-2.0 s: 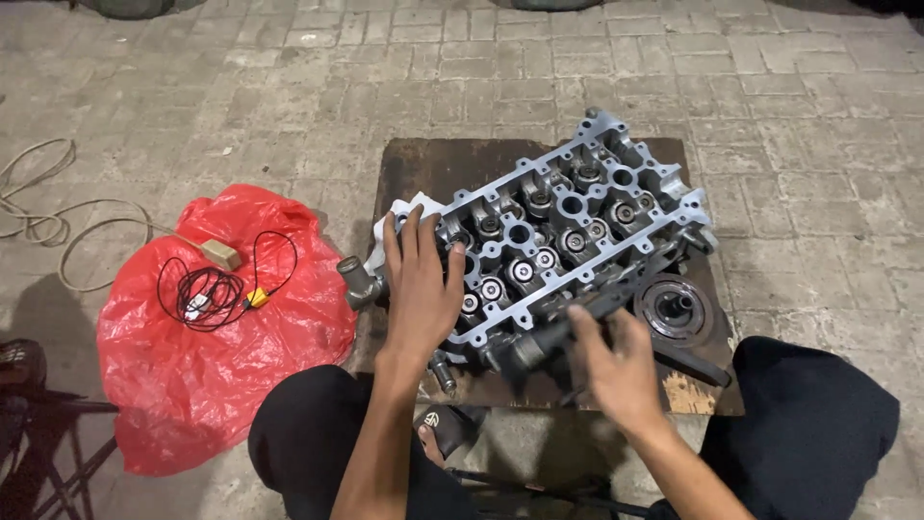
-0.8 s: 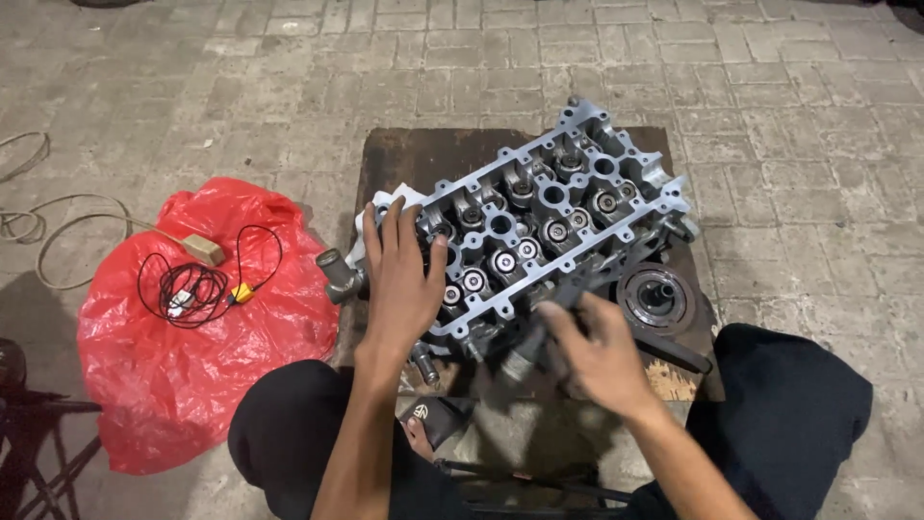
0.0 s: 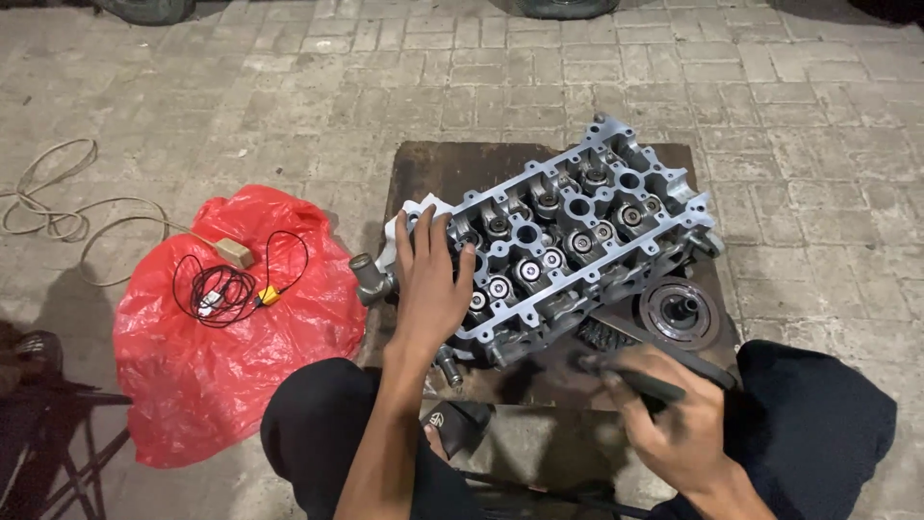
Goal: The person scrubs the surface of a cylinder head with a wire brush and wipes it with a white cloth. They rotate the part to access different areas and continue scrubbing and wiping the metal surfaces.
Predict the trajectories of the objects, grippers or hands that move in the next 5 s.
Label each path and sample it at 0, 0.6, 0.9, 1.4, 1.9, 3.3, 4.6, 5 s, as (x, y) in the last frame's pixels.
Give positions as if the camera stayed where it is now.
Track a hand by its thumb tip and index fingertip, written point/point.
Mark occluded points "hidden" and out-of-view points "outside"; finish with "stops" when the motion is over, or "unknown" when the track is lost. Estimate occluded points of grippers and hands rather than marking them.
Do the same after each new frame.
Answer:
black flat paintbrush: (640, 381) (614, 378) (602, 382) (610, 359) (718, 275) (596, 190) stops
thin metal-handled brush: hidden hidden hidden hidden hidden (692, 333) (672, 336) (641, 356)
left hand: (468, 246)/(448, 216) (469, 243)/(448, 214) (470, 244)/(449, 214) (473, 246)/(451, 214) (472, 244)/(450, 214) (535, 297)/(532, 259) (420, 255)/(381, 237) (417, 254)/(397, 233)
right hand: (608, 379)/(598, 368) (608, 388)/(609, 379) (604, 391)/(607, 380) (600, 355)/(584, 361) (694, 275)/(689, 264) (764, 242)/(762, 243) (649, 315)/(634, 327) (614, 352)/(608, 339)

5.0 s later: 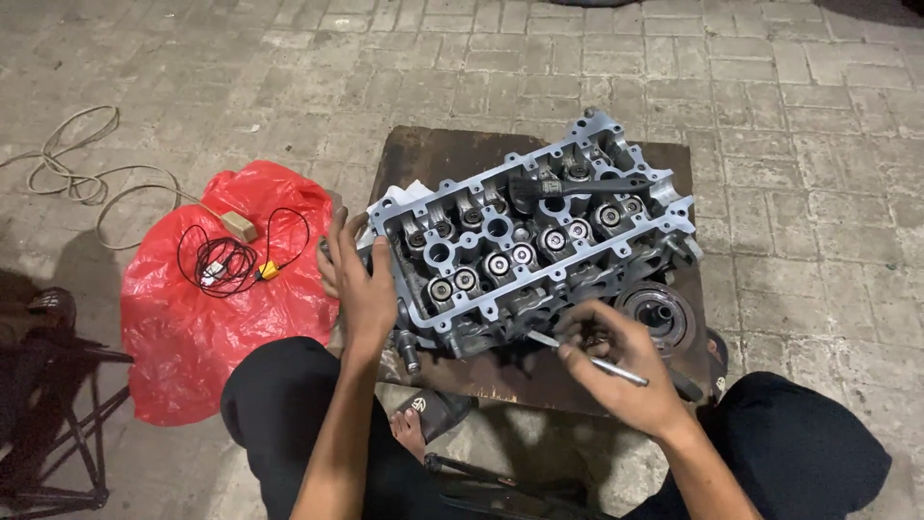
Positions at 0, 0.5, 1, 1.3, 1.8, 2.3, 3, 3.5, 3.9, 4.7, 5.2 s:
thin metal-handled brush: (586, 358) (542, 368) (534, 390) (530, 382) (553, 374) (726, 218) (705, 225) (713, 237) (711, 240) hidden hidden
left hand: (379, 239)/(365, 217) (373, 240)/(365, 221) (376, 237)/(369, 221) (377, 236)/(367, 222) (380, 235)/(370, 221) (362, 229)/(323, 206) (372, 212)/(328, 187) (383, 177)/(346, 150) (381, 176)/(351, 152) (365, 241)/(358, 257) (377, 273)/(359, 270)
right hand: (559, 352)/(556, 338) (522, 363)/(515, 347) (521, 388)/(514, 376) (515, 375)/(517, 379) (547, 358)/(533, 343) (710, 209)/(705, 184) (697, 212)/(684, 195) (706, 221)/(705, 204) (706, 225)/(702, 205) (711, 268)/(724, 266) (712, 262)/(716, 272)

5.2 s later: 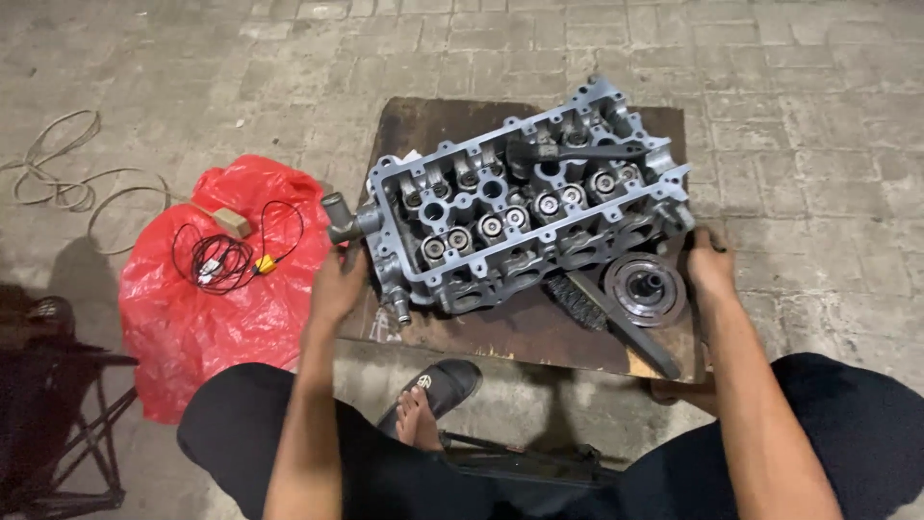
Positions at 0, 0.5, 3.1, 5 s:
left hand: (368, 251)/(351, 251) (335, 249)/(349, 253) (337, 278)/(347, 275) (320, 296)/(340, 285)
right hand: (694, 218)/(699, 229) (693, 230)/(657, 241) (703, 241)/(671, 247) (706, 251)/(676, 253)

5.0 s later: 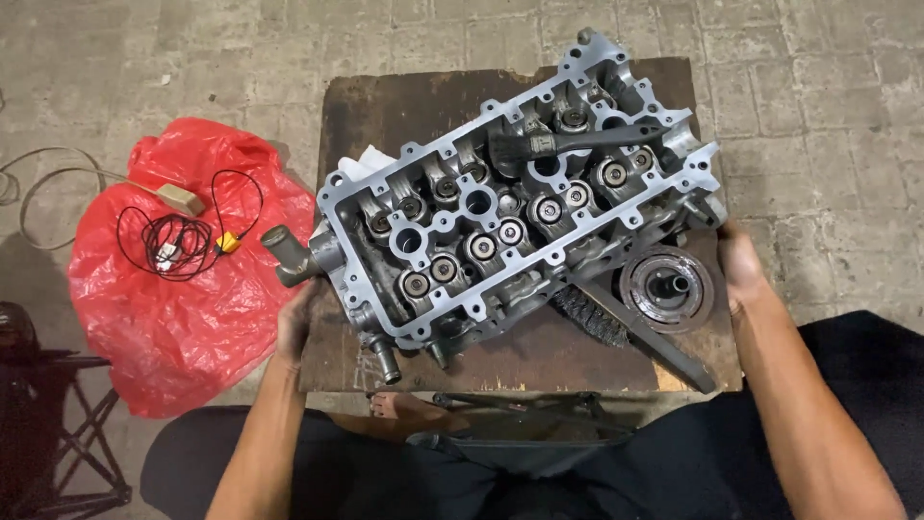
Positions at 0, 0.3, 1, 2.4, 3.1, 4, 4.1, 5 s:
low brown wooden table: (517, 227) (527, 227) (516, 235) (518, 241) stops
left hand: (293, 298)/(312, 282) (319, 281)/(345, 275) (313, 284)/(326, 282) (440, 361)/(401, 256) (420, 348)/(392, 283) (323, 355)/(313, 316) (256, 313)/(266, 308) (320, 294)/(316, 296)
right hand: (715, 211)/(680, 215) (705, 214)/(670, 221) (711, 206)/(695, 235) (721, 203)/(723, 215) (727, 227)/(713, 224) (710, 220)/(691, 224) (709, 220)/(693, 216) (755, 176)/(728, 180)

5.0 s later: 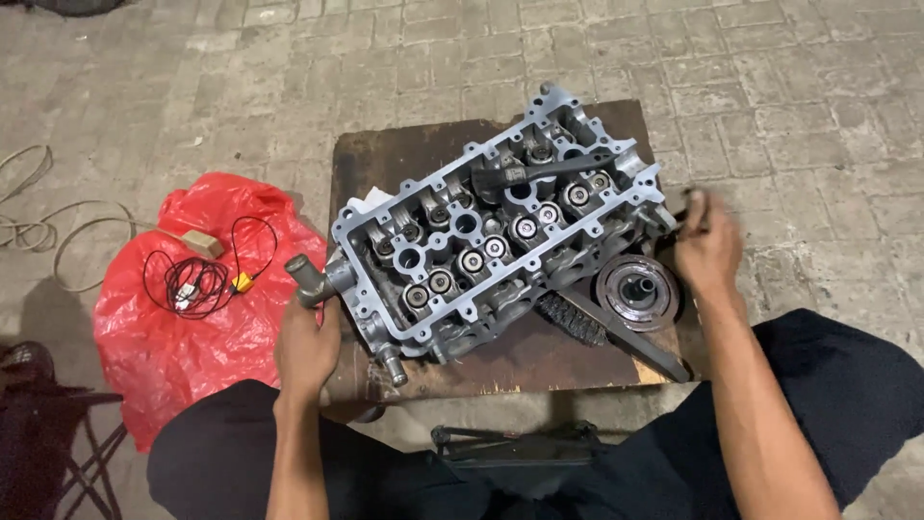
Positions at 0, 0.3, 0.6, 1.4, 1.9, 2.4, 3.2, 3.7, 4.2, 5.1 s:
thin metal-handled brush: (683, 222) (689, 177) hidden hidden hidden hidden hidden (719, 166) (594, 284) (533, 320)
left hand: (332, 298)/(328, 303) (337, 301)/(320, 280) (337, 301)/(315, 282) (310, 261)/(315, 271) (314, 249)/(320, 258) (330, 284)/(338, 295) (330, 287)/(338, 312) (314, 279)/(301, 241) (363, 201)/(350, 201) (365, 202)/(354, 208)
right hand: (698, 195)/(680, 200) (672, 163)/(674, 160) (673, 166)/(673, 173) (664, 184)/(663, 191) (661, 184)/(661, 192) (672, 206)/(683, 208) (680, 222)/(666, 223) (729, 136)/(690, 130) (563, 281)/(562, 262) (506, 322)/(504, 322)

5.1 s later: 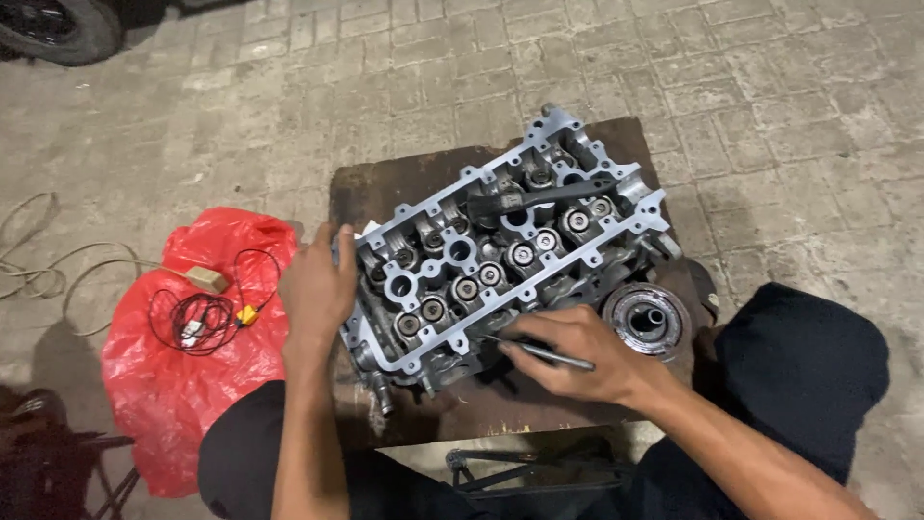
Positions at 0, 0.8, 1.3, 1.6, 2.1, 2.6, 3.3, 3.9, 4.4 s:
thin metal-handled brush: (537, 351) (529, 359) (554, 361) (574, 350) (566, 349) (550, 359) (551, 363) (548, 354) (544, 350)
left hand: (354, 235)/(345, 241) (354, 232)/(342, 243) (344, 228)/(340, 241) (300, 223)/(317, 242) (257, 230)/(303, 228) (339, 253)/(336, 266) (327, 245)/(322, 273) (287, 228)/(326, 252) (282, 232)/(321, 253)
right hand: (508, 354)/(506, 355) (501, 356)/(492, 355) (518, 360)/(503, 347) (541, 331)/(526, 342) (540, 328)/(527, 341) (526, 344)/(518, 348) (526, 348)/(515, 350) (527, 334)/(515, 344) (515, 331)/(516, 355)

